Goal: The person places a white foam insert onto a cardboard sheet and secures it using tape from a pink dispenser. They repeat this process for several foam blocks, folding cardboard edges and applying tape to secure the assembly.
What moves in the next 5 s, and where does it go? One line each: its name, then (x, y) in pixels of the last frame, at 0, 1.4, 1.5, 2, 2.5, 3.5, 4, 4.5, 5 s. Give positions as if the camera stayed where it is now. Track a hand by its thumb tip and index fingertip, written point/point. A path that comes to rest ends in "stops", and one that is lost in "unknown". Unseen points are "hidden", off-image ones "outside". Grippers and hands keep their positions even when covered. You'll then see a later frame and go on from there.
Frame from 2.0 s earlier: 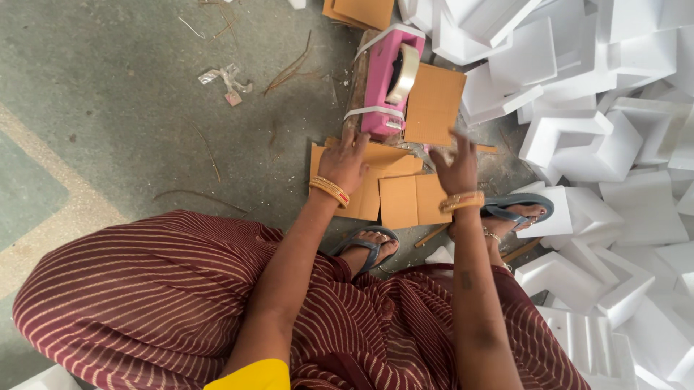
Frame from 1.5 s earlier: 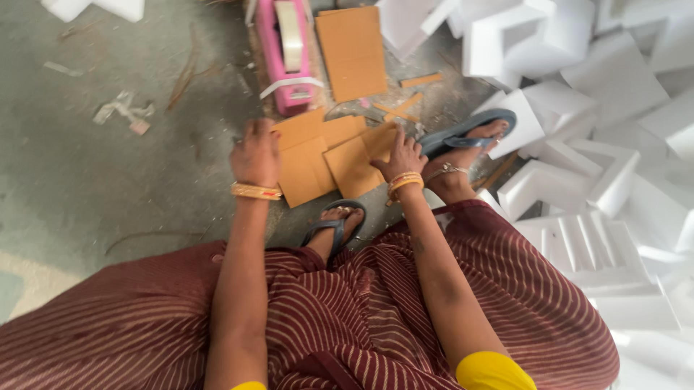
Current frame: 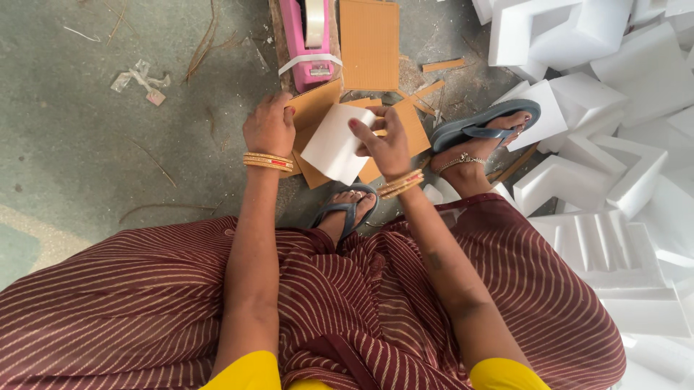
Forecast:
white foam corner piece: (338, 143) (333, 141) (334, 142) (338, 141) (335, 136) (344, 110) (342, 114) (342, 127) (333, 122)
folded brown cardboard sheet: (403, 134) (403, 134) (403, 134) (395, 128) (431, 94) (341, 155) (331, 148) (333, 159) (332, 155)
brown cardboard sheet: (310, 114) (341, 106) (342, 107) hidden hidden hidden hidden hidden hidden
left hand: (291, 109)/(287, 100) (310, 126)/(316, 109) (315, 134)/(312, 113) (318, 130)/(314, 116) (318, 129)/(315, 106) (321, 132)/(319, 100) (321, 130)/(319, 110) (322, 140)/(322, 119) (324, 143)/(305, 111)
right hand: (354, 122)/(366, 113) (334, 133)/(346, 111) (335, 133)/(350, 113) (383, 133)/(412, 100) (468, 92)/(473, 84) (342, 125)/(351, 110) (319, 158)/(357, 124) (339, 140)/(368, 107) (341, 133)/(349, 114)

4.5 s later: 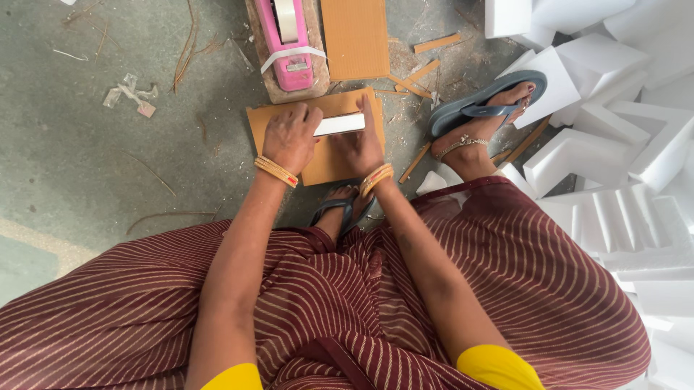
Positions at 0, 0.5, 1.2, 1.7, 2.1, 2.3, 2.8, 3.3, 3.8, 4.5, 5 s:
white foam corner piece: (336, 125) (328, 120) (325, 119) (302, 119) (303, 121) (301, 122) (314, 117) (319, 116) (318, 110) (323, 109) (323, 118)
folded brown cardboard sheet: (327, 158) (327, 154) (326, 155) (310, 156) (310, 157) (310, 157) (313, 155) (313, 151) (307, 148) (316, 147) (316, 152)
left hand: (316, 139)/(313, 118) (320, 141)/(298, 111) (323, 138)/(285, 112) (304, 136)/(280, 113) (307, 135)/(279, 114) (302, 138)/(277, 114) (304, 135)/(290, 115) (305, 130)/(295, 112) (306, 124)/(294, 108) (304, 125)/(298, 108) (297, 129)/(297, 114)
right hand: (335, 138)/(361, 102) (335, 130)/(343, 111) (333, 134)/(343, 115) (313, 134)/(328, 111) (314, 135)/(324, 114) (315, 135)/(330, 115) (317, 134)/(329, 112) (338, 53)/(334, 59) (327, 142)/(328, 141) (321, 127)/(353, 112) (363, 113)/(358, 92)

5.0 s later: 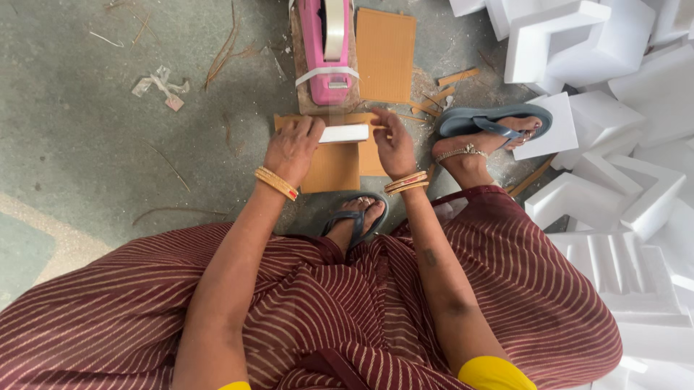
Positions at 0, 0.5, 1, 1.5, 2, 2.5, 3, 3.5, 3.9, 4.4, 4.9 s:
white foam corner piece: (340, 133) (342, 138) (342, 156) (344, 138) (343, 135) (314, 123) (321, 138) (328, 132) (342, 123) stops
folded brown cardboard sheet: (332, 166) (333, 169) (334, 176) (334, 168) (332, 168) (330, 141) (326, 164) (336, 166) (339, 156) stops
left hand: (314, 142)/(316, 127) (312, 146)/(319, 133) (317, 154)/(323, 137) (319, 141)/(323, 125) (323, 142)/(322, 123) (295, 140)/(271, 125) (348, 195)/(332, 201) (329, 141)/(326, 103) (329, 139)/(326, 103) (331, 141)/(323, 97) (328, 141)/(320, 122)
right hand: (379, 132)/(375, 112) (337, 105)/(353, 63) (336, 137)/(345, 107) (371, 122)/(372, 109) (327, 149)/(349, 113) (351, 152)/(361, 139) (351, 148)/(323, 111) (339, 142)/(325, 113) (345, 141)/(363, 101) (346, 137)/(360, 99) (371, 123)/(358, 100)

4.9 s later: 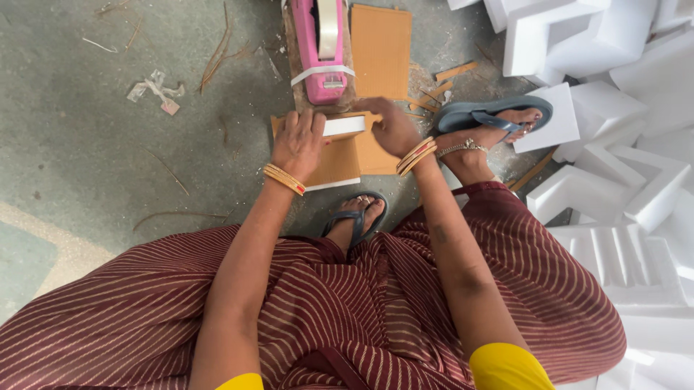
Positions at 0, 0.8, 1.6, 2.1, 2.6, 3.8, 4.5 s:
white foam corner piece: (340, 127) (343, 123) (341, 125) (338, 139) (337, 136) (340, 141) (332, 119)
folded brown cardboard sheet: (335, 159) (327, 162) (330, 161) (331, 168) (334, 167) (332, 172) (332, 142)
left hand: (327, 142)/(318, 124) (326, 138)/(320, 121) (316, 138)/(320, 117) (317, 147)/(317, 124) (318, 145)/(317, 128) (318, 147)/(316, 126) (310, 170)/(287, 133)
right hand: (370, 123)/(356, 101) (340, 164)/(339, 162) (330, 145)/(346, 122) (364, 130)/(358, 105) (333, 110)/(349, 63) (333, 157)/(354, 113) (351, 150)/(365, 125)

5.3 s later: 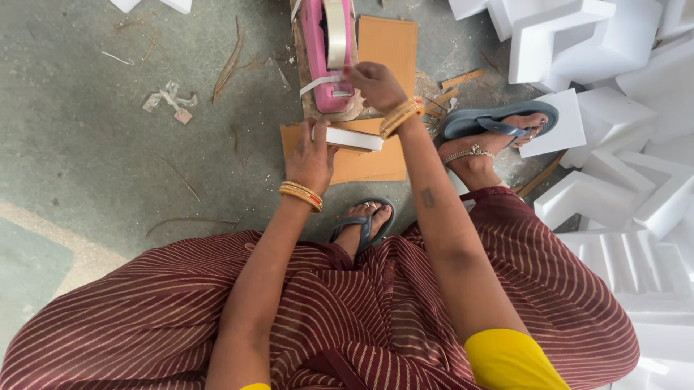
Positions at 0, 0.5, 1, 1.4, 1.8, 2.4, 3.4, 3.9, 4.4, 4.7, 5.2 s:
white foam corner piece: (349, 139) (345, 121) (346, 126) (342, 137) (344, 143) (352, 160) (347, 141) (355, 165) (359, 176) (337, 131) (323, 131)
folded brown cardboard sheet: (349, 149) (349, 137) (347, 141) (343, 148) hidden hidden (347, 153) (340, 160) (333, 167) (329, 171) (351, 158)
brown cardboard sheet: hidden hidden hidden hidden hidden (336, 143) (348, 147) (355, 150) (350, 158) stops
left hand: (336, 148)/(324, 120) (333, 133)/(318, 108) (334, 140)/(326, 116) (330, 149)/(324, 124) (333, 153)/(326, 130) (337, 164)/(335, 142) (332, 159)/(329, 133) (335, 168)/(337, 145) (342, 174)/(346, 155) (318, 148)/(304, 127) (314, 148)/(300, 125)
right hand: (347, 69)/(347, 81) (346, 159)/(345, 158) (343, 147)/(367, 147) (382, 136)/(389, 114) (339, 111)/(350, 69) (348, 142)/(366, 98) (343, 165)/(377, 122) (386, 141)/(385, 119) (355, 155)/(363, 137) (387, 129)/(383, 129) (363, 152)/(372, 111)

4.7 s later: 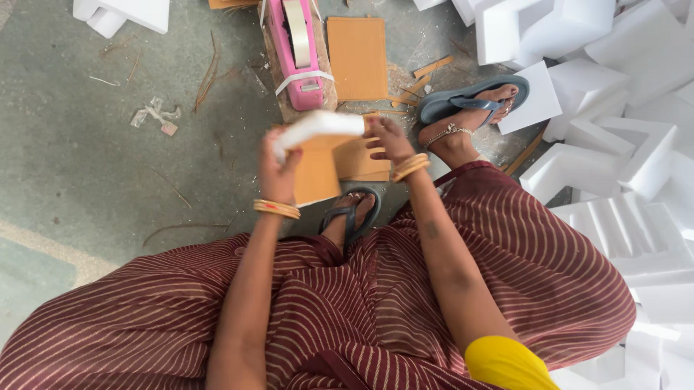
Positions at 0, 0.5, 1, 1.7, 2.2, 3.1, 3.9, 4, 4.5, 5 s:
white foam corner piece: (320, 130) (303, 130) (342, 116) (491, 106) hidden hidden hidden hidden hidden hidden
folded brown cardboard sheet: (317, 170) (333, 154) (358, 130) hidden hidden hidden hidden hidden hidden hidden
brown cardboard sheet: (334, 155) (331, 155) (318, 133) (519, 86) hidden hidden hidden hidden hidden hidden
white foam corner piece: (507, 28) (507, 28) (507, 28) (507, 28) (507, 28) (498, 37) (343, 148) (345, 147) (332, 145) (329, 131)
brown cardboard sheet: (358, 158) (358, 158) (358, 158) (358, 158) (358, 158) (346, 141) (291, 147) (292, 145) (374, 148) (374, 148)
left hand: (301, 148)/(286, 129) (298, 149)/(283, 128) (309, 167)/(304, 152) (302, 169)/(293, 155) (304, 172)/(285, 145) (310, 171)/(282, 137) (292, 151)/(278, 141) (287, 136)/(278, 139) (313, 154)/(292, 141) (311, 159)/(281, 143)
right hand: (369, 123)/(366, 123) (342, 147)/(349, 106) (368, 135)/(373, 94) (507, 128)/(509, 87) (633, 49)/outside (527, 21)/(544, 0) (374, 144)/(383, 119) (373, 145)/(383, 121) (384, 126)/(396, 107) (367, 146)/(376, 121)

